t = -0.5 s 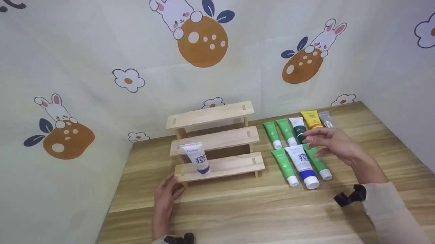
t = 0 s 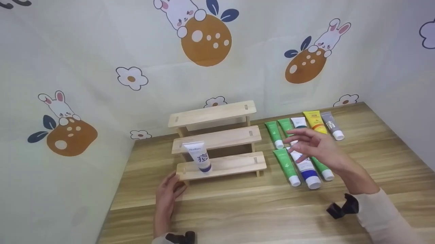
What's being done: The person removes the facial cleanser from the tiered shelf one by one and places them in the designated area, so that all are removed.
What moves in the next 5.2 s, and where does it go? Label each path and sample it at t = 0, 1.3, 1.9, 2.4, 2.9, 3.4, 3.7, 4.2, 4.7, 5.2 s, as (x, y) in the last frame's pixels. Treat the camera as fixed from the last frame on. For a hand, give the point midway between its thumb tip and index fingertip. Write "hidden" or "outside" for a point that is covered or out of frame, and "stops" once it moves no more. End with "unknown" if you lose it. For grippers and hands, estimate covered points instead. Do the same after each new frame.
white facial cleanser tube with blue band: (199, 157) (199, 157) (199, 157) (200, 157) (200, 156) (201, 157) (211, 156) (239, 151) (263, 148) (297, 135)
right hand: (286, 142) (222, 149) (205, 150) (200, 151) (198, 154) (200, 155) (209, 154) (239, 149) (263, 142) (297, 127)

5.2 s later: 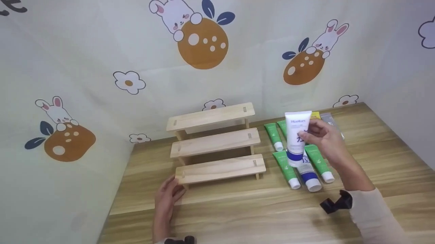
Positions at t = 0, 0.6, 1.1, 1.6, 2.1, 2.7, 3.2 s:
white facial cleanser tube with blue band: (296, 138) (328, 131) (344, 135) (338, 148) (334, 155) (334, 159) (334, 160)
right hand: (296, 130) (328, 124) (346, 128) (337, 138) (332, 144) (332, 147) (331, 149)

